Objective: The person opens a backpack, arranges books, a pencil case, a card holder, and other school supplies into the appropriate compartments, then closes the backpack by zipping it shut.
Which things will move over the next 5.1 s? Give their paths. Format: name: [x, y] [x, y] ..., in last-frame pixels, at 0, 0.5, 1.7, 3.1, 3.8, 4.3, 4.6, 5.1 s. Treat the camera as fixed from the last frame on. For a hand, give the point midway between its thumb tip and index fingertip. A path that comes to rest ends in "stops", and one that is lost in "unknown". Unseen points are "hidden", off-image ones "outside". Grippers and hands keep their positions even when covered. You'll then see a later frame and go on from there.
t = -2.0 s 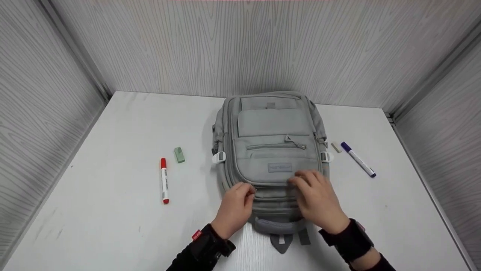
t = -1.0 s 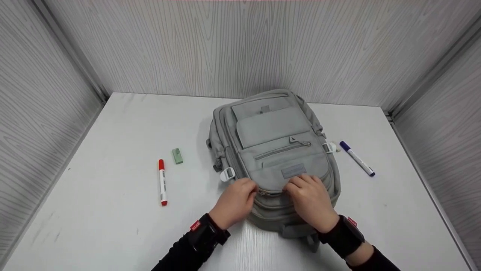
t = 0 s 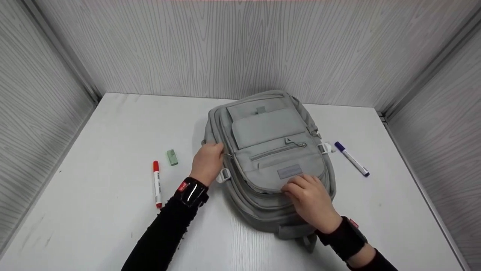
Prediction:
red-capped marker: [157, 184] [157, 184] [187, 176] hidden hidden hidden hidden [263, 160]
green eraser: [172, 157] [172, 157] [172, 157] [172, 157] [172, 156] [171, 155] [170, 157] [227, 172]
left hand: [218, 151] [188, 170] [176, 182] [262, 163] [175, 155] [172, 158] [164, 158] [218, 173]
right hand: [282, 187] [302, 178] [309, 124] [312, 137] [310, 157] [310, 162] [310, 160] [311, 133]

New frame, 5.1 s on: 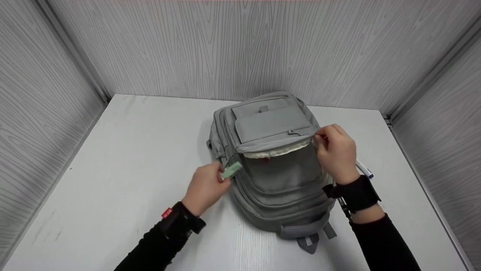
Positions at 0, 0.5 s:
left hand: [222, 171] [246, 164]

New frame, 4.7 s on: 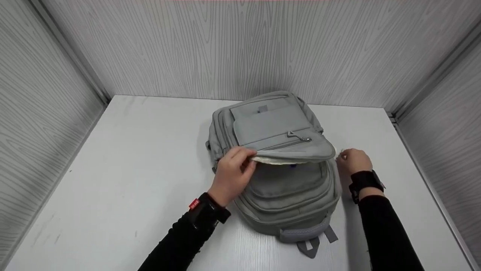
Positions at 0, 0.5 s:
right hand: [337, 154] [347, 153]

